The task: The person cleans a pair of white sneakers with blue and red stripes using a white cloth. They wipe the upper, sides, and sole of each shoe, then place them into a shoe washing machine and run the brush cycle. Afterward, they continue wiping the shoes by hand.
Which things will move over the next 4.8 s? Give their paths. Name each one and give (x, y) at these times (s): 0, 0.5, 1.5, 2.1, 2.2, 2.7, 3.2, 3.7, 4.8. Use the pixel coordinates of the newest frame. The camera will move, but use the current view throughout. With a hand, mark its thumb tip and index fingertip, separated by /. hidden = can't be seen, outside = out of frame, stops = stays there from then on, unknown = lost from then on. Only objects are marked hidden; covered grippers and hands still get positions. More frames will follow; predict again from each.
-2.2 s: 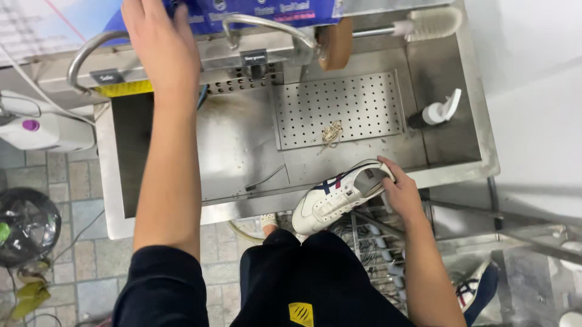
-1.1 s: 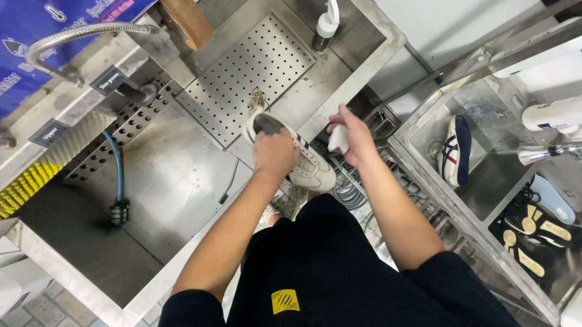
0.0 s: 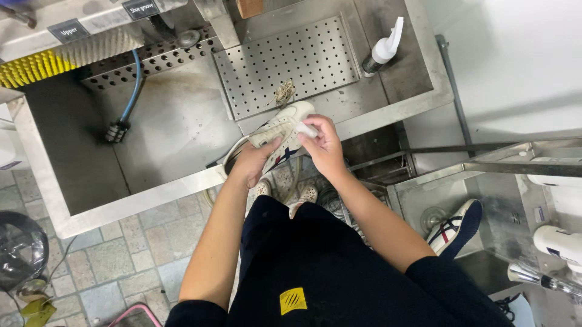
white sneaker with blue and red stripes: (275, 140) (276, 137) (274, 131) (274, 129) (275, 128) (276, 134) (275, 135) (277, 130) (278, 129)
small white cleaning cloth: (307, 130) (293, 131) (287, 129) (299, 113) (286, 122) (278, 141) (296, 117) (270, 129) (288, 124)
left hand: (277, 140)/(279, 133) (268, 120)/(283, 121) (257, 115)/(281, 116) (256, 116)/(281, 118) (256, 115)/(281, 117) (258, 120)/(283, 123) (259, 123)/(282, 125) (261, 121)/(285, 125) (264, 122)/(281, 124)
right hand: (300, 138)/(305, 123) (288, 141)/(296, 128) (280, 134)/(285, 122) (286, 129)/(291, 125) (282, 133)/(288, 130) (275, 146)/(279, 142) (282, 128)/(287, 126) (273, 134)/(276, 130) (280, 132)/(286, 129)

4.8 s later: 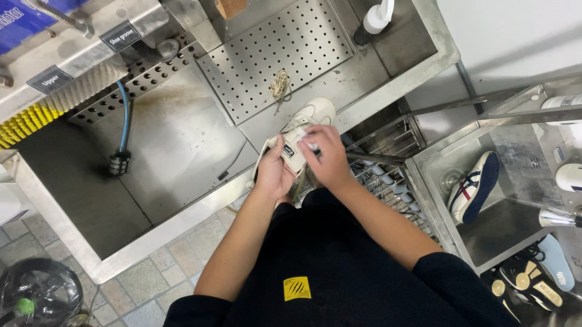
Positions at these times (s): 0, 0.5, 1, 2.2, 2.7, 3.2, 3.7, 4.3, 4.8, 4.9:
white sneaker with blue and red stripes: (293, 142) (296, 144) (302, 146) (302, 148) (305, 147) (302, 148) (306, 145) (304, 147) (300, 145) (300, 147)
small white cleaning cloth: (307, 139) (316, 127) (317, 125) (304, 136) (324, 127) (306, 130) (319, 127) (311, 136) (331, 129) (322, 130)
left hand: (278, 138)/(295, 136) (300, 151)/(301, 130) (281, 133)/(305, 135) (287, 134)/(308, 137) (290, 134)/(306, 146) (293, 139)/(308, 140) (307, 151)/(316, 135) (308, 157)/(307, 125) (307, 147)/(304, 136) (307, 146)/(306, 134)
right hand: (301, 149)/(306, 145) (309, 133)/(314, 121) (311, 141)/(313, 122) (309, 146)/(308, 131) (316, 143)/(317, 129) (306, 147)/(307, 130) (313, 138)/(316, 131) (316, 142)/(317, 137) (328, 138)/(333, 130) (321, 139)/(325, 132)

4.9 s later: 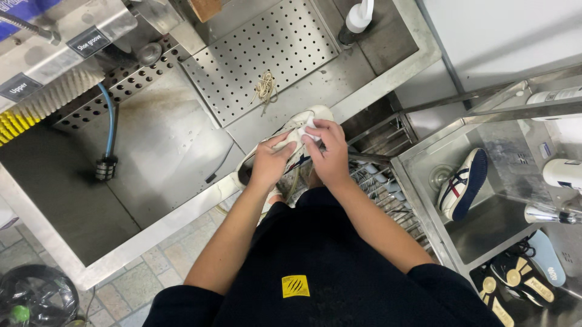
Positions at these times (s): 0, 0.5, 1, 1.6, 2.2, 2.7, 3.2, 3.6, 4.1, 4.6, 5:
small white cleaning cloth: (308, 128) (307, 128) (300, 139) (296, 132) (309, 119) (309, 120) (316, 124) (313, 127) (304, 166) (319, 142) (305, 144)
left hand: (295, 144)/(293, 132) (296, 140)/(291, 136) (291, 138)/(292, 135) (286, 131)/(291, 135) (285, 131)/(295, 135) (292, 135)/(294, 136) stops
right hand: (307, 137)/(311, 130) (305, 138)/(306, 126) (299, 141)/(302, 135) (296, 137)/(300, 133) (303, 131)/(305, 128) (310, 130)/(312, 125) (313, 137)/(316, 130) (315, 140)/(317, 135) (311, 174)/(312, 168) (321, 153)/(323, 144) (305, 157)/(307, 149)

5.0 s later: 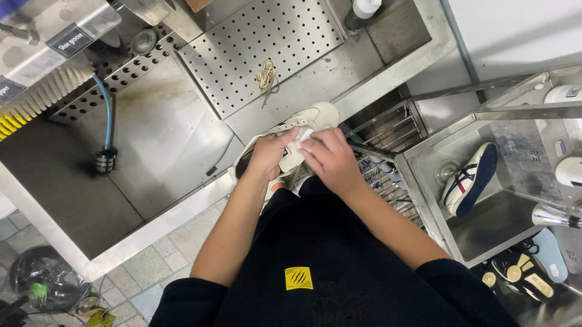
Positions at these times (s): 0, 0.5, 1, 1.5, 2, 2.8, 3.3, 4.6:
small white cleaning cloth: (304, 137) (313, 126) (292, 145) (320, 127) (345, 125) (311, 134) (309, 135) (309, 129)
right hand: (303, 151)/(305, 143) (310, 142)/(313, 135) (296, 154)/(298, 147) (315, 143)/(317, 136) (345, 129)/(344, 120) (321, 140)/(317, 136) (317, 141)/(316, 136) (312, 137)/(307, 134)

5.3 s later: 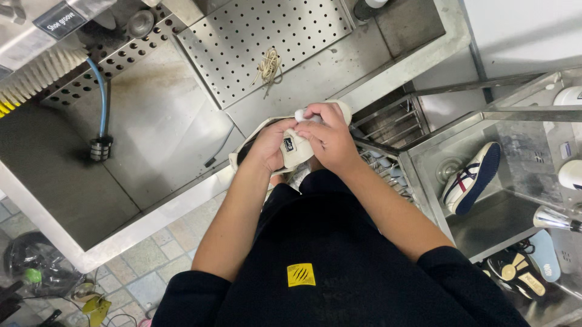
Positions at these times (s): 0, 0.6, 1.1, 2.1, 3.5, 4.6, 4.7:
white sneaker with blue and red stripes: (292, 143) (289, 142) (291, 139) (291, 139) (293, 154) (305, 152) (310, 152)
small white cleaning cloth: (306, 116) (320, 109) (328, 104) (303, 118) (335, 129) (358, 110) (377, 104)
left hand: (296, 120)/(305, 122) (293, 120)/(304, 124) (293, 132)/(296, 126) (288, 148)/(304, 118) (318, 132)/(310, 128) (302, 144)/(298, 141) (306, 143)/(301, 138)
right hand: (308, 132)/(304, 128) (319, 123)/(314, 119) (322, 119)/(320, 111) (303, 135)/(299, 127) (333, 139)/(336, 123) (369, 111)/(353, 98) (398, 97)/(375, 95)

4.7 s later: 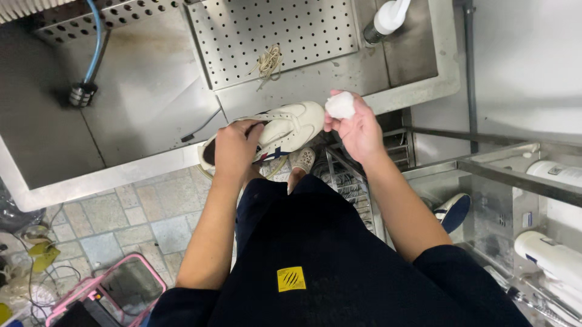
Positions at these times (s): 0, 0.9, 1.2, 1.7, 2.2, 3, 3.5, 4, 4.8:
white sneaker with blue and red stripes: (265, 136) (292, 130) (277, 122) (265, 111) (249, 106) (249, 107) (250, 107) (256, 108) (255, 109)
small white cleaning cloth: (340, 105) (415, 175) (430, 189) (450, 168) (291, 89) (270, 106) (300, 87) (312, 84) (288, 102)
left hand: (262, 127)/(260, 121) (303, 158)/(296, 136) (283, 139)/(293, 125) (266, 117)/(281, 98) (260, 115)/(277, 93) (257, 118)/(276, 95) (253, 119)/(275, 96) (253, 112)/(278, 88) (250, 109)/(278, 87)
right hand: (360, 103)/(340, 96) (427, 166)/(412, 171) (448, 178)/(431, 180) (459, 170)/(456, 156) (281, 104)/(285, 91) (273, 114)/(274, 108) (290, 100)/(290, 93) (305, 95)/(309, 89) (284, 103)/(288, 95)

